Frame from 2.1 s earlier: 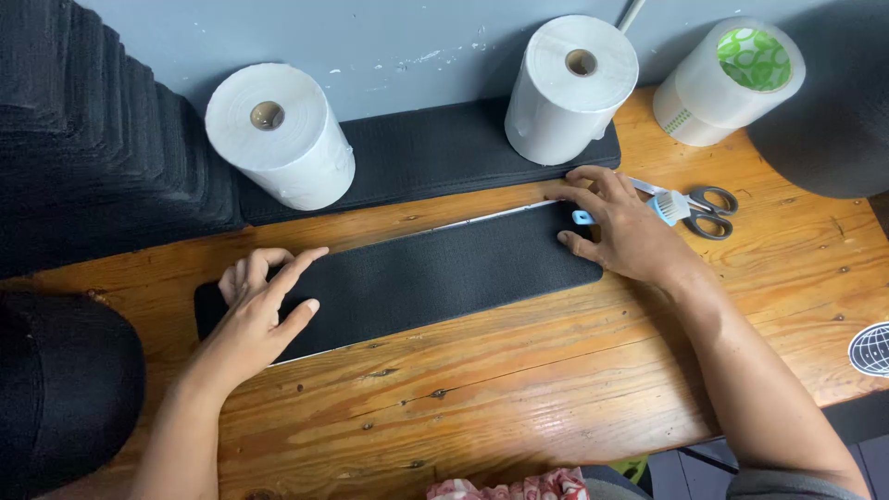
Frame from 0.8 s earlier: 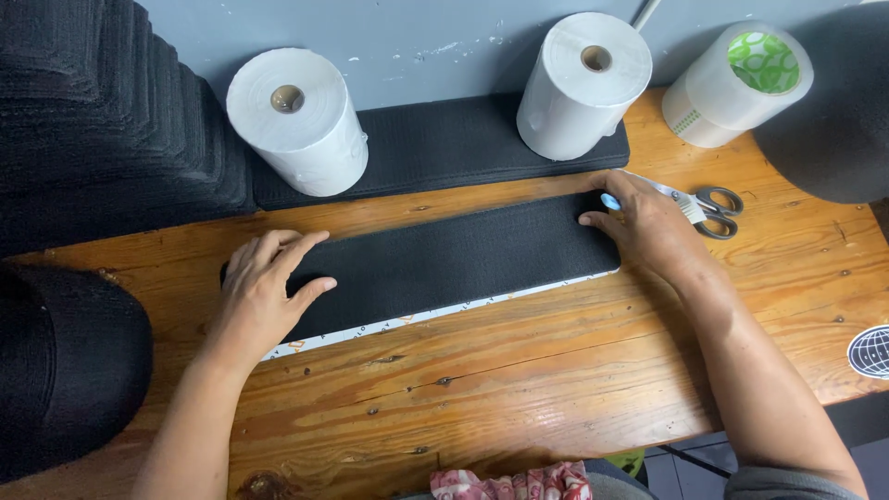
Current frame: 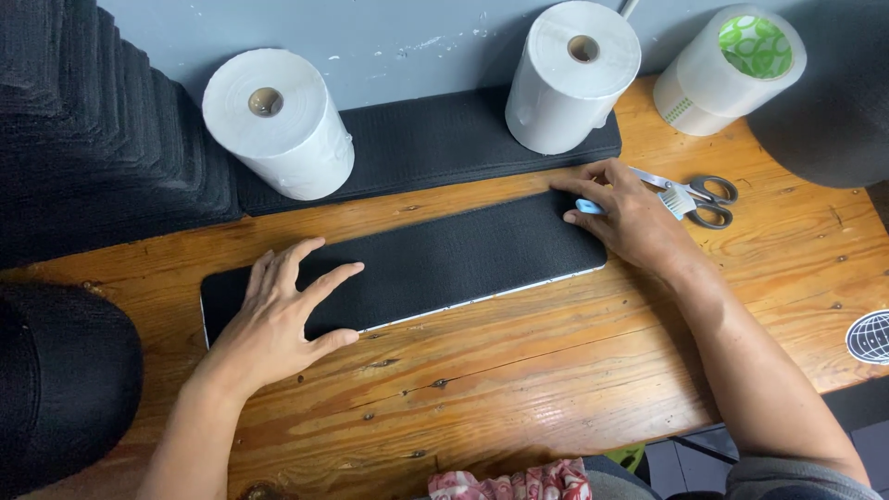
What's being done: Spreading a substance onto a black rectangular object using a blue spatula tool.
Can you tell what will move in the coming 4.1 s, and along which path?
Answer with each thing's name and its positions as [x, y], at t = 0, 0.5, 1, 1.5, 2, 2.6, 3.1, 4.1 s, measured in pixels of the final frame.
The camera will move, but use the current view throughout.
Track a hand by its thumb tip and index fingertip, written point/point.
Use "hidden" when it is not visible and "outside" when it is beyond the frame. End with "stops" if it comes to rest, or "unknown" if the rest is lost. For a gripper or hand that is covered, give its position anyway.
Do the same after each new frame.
long black rectangular pad: [406, 272] [393, 273] [384, 277] stops
light blue long-handled brush: [635, 204] [629, 212] [622, 212] [662, 180] [587, 219] [574, 192] [568, 194] [577, 194]
left hand: [353, 333]/[352, 268] [396, 326]/[390, 247] [479, 307]/[482, 243] [481, 304]/[480, 243] [480, 303]/[492, 248] stops
right hand: [561, 216]/[553, 187] [552, 229]/[557, 199] [547, 238]/[552, 207] [673, 155]/[636, 160] [600, 174]/[583, 196] [596, 162]/[577, 176] [591, 171]/[572, 181] [598, 166]/[576, 179]

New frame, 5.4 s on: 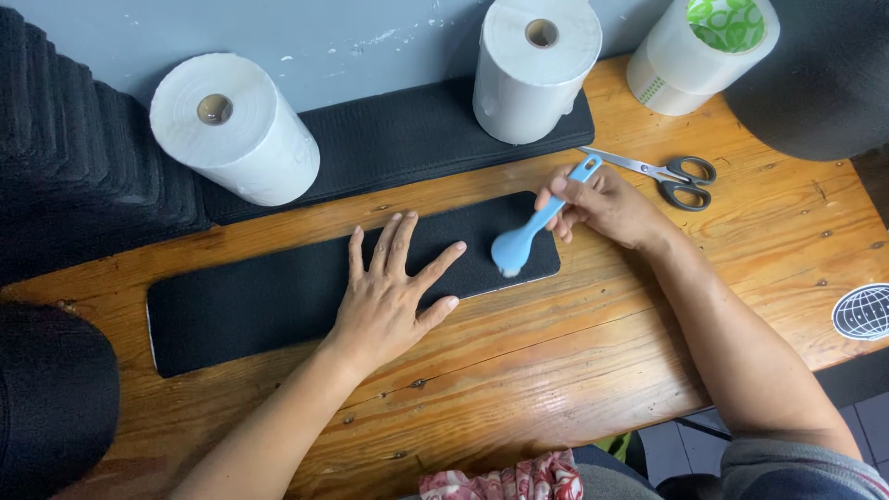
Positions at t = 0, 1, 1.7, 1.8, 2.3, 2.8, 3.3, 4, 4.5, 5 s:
light blue long-handled brush: [543, 217] [571, 225] [590, 199] [588, 160] [580, 179] [551, 200] [540, 211] [528, 189] [523, 198] [521, 210]
right hand: [551, 180]/[541, 205] [568, 180]/[563, 206] [599, 150]/[583, 176] [612, 125]/[589, 142] [599, 137]/[578, 159] [565, 163]/[551, 184] [549, 176]/[534, 197] [548, 162]/[527, 176] [542, 167]/[521, 189] [536, 177]/[520, 202]

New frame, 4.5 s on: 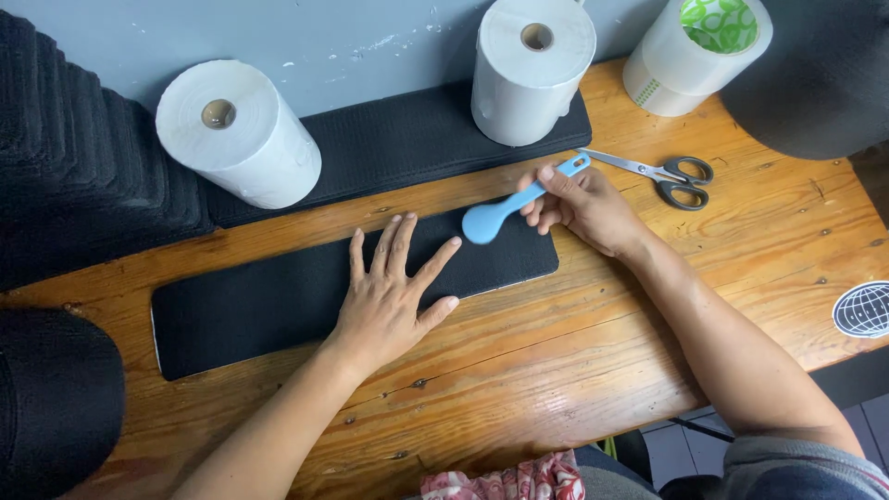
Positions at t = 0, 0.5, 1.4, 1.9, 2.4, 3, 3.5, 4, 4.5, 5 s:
light blue long-handled brush: [521, 200] [519, 211] [545, 172] [547, 158] [572, 187] [568, 182] [570, 190] [569, 201] [574, 233] [612, 141]
right hand: [540, 169]/[519, 191] [534, 179]/[518, 204] [568, 143]/[543, 158] [573, 132]/[549, 144] [581, 141]/[568, 169] [587, 139]/[565, 168] [581, 146]/[566, 177] [582, 152]/[567, 187] [568, 179]/[566, 222] [658, 97]/[618, 117]

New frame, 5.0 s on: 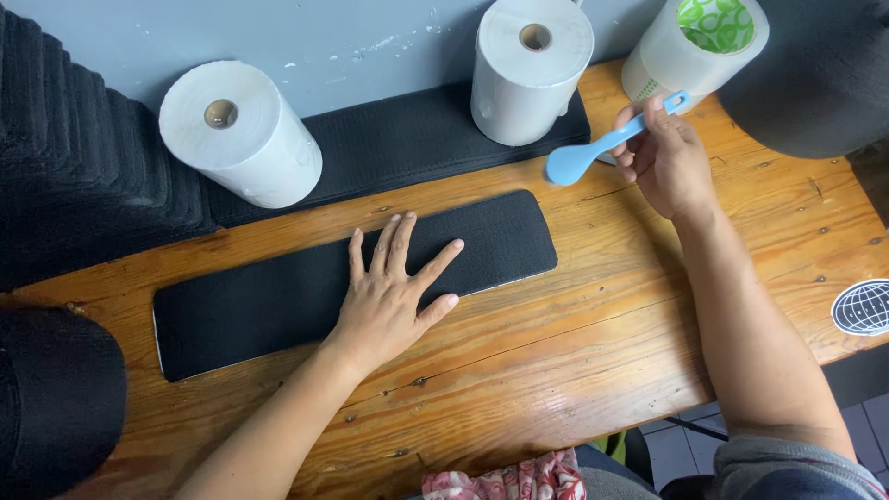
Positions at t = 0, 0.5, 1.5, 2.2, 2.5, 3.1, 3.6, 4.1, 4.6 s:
light blue long-handled brush: [611, 140] [579, 219] [571, 225] [526, 223] [528, 204] [564, 189] [570, 170] [567, 160] [569, 150]
right hand: [656, 96]/[617, 117] [575, 176]/[576, 206] [563, 180]/[564, 208] [535, 184]/[520, 210] [546, 165]/[528, 192] [578, 144]/[561, 174] [589, 125]/[568, 150] [592, 123]/[570, 142] [595, 118]/[570, 133]

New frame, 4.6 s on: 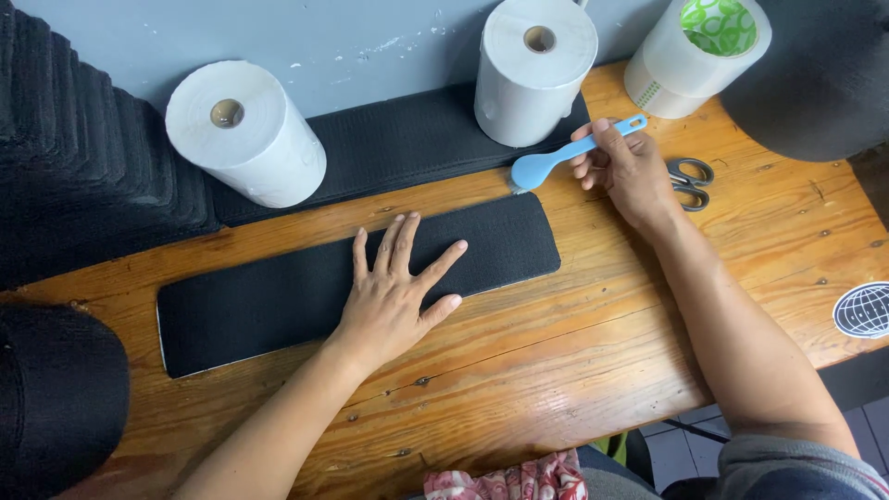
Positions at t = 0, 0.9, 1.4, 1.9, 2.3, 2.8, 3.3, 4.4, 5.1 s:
light blue long-handled brush: [572, 151] [553, 183] [541, 225] [523, 209] [515, 233] [535, 201] [539, 189] [570, 223] [569, 183]
left hand: [457, 298]/[464, 244] [458, 298]/[465, 244] [460, 300]/[465, 246] [458, 299]/[450, 236] stops
right hand: [598, 119]/[573, 134] [572, 144]/[550, 166] [552, 178]/[533, 209] [539, 181]/[517, 194] [527, 197]/[511, 219] [557, 174]/[533, 188] [565, 161]/[538, 175] [570, 181]/[561, 206] [586, 147]/[567, 167]

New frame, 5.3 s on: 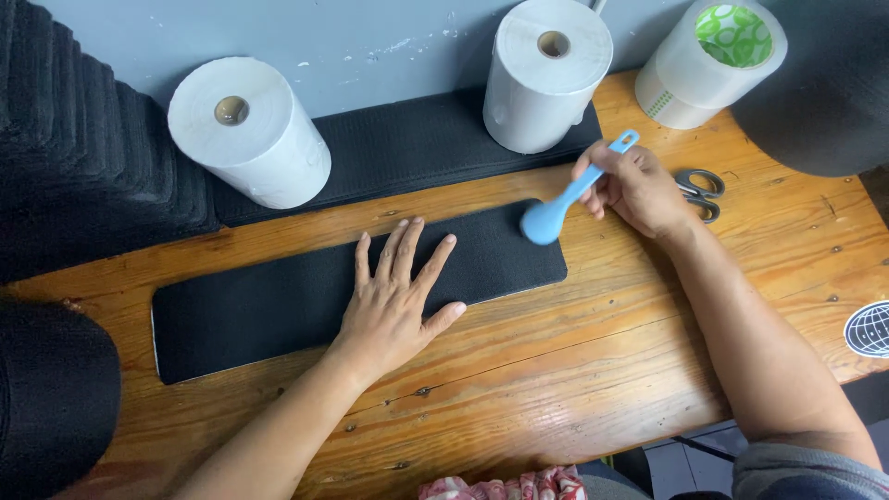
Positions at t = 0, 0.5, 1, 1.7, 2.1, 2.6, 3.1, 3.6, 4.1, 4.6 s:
light blue long-handled brush: [575, 189] [569, 198] [567, 197] [570, 207] [573, 180] [568, 176] [567, 226] [570, 206] [582, 181] [594, 176]
right hand: [594, 150]/[572, 172] [584, 160]/[567, 182] [581, 159]/[567, 180] [581, 168]/[567, 188] [596, 144]/[572, 161] [591, 138]/[568, 156] [568, 186]/[557, 208] [585, 168]/[569, 187] [606, 148]/[582, 162] [619, 141]/[596, 156]

